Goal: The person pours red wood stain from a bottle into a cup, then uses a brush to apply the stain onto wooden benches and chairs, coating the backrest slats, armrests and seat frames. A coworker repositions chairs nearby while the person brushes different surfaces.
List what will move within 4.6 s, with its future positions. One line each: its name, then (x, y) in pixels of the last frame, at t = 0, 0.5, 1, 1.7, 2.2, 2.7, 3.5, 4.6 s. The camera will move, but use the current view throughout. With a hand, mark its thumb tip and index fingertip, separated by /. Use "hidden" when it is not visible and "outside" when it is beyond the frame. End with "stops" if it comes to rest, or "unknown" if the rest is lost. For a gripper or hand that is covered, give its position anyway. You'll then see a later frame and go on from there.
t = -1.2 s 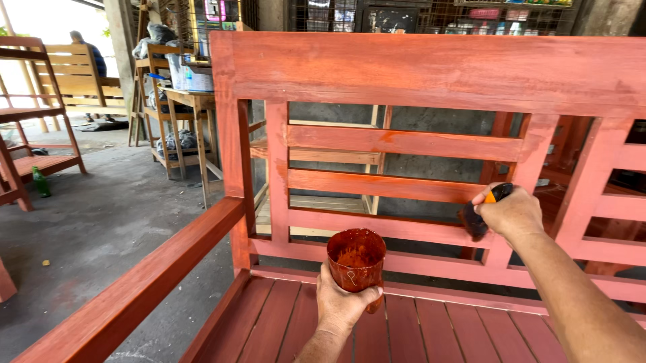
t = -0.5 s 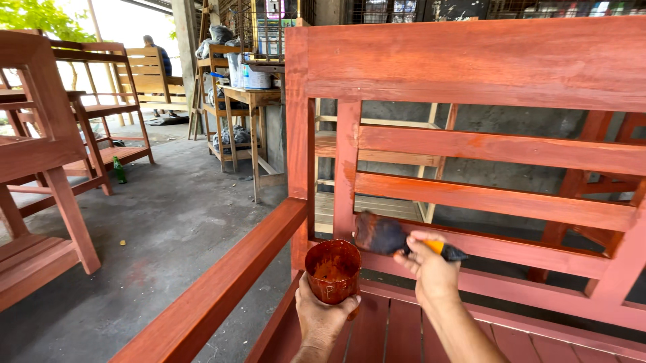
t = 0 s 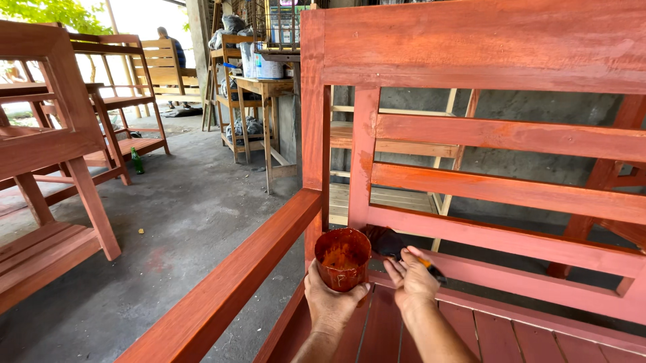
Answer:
red-stained cup: (343, 259) (335, 258) (346, 259) (357, 267) (377, 269) (390, 270) (398, 271) (346, 266)
paintbrush with black and yellow handle: (404, 253) (400, 253) (414, 243) (590, 284) (483, 274) (567, 299) (592, 295) (468, 262)
left hand: (367, 287)/(317, 256) (361, 286)/(310, 253) (369, 289)/(318, 256) (383, 299)/(328, 261) (403, 301)/(351, 262) (418, 306)/(364, 263) (430, 305)/(376, 261) (374, 293)/(324, 261)
right hand: (404, 245)/(409, 241) (411, 249)/(412, 244) (413, 238)/(416, 234) (587, 276)/(592, 274) (492, 288)/(479, 277) (580, 307)/(559, 295) (593, 308)/(581, 297) (448, 267)/(456, 266)

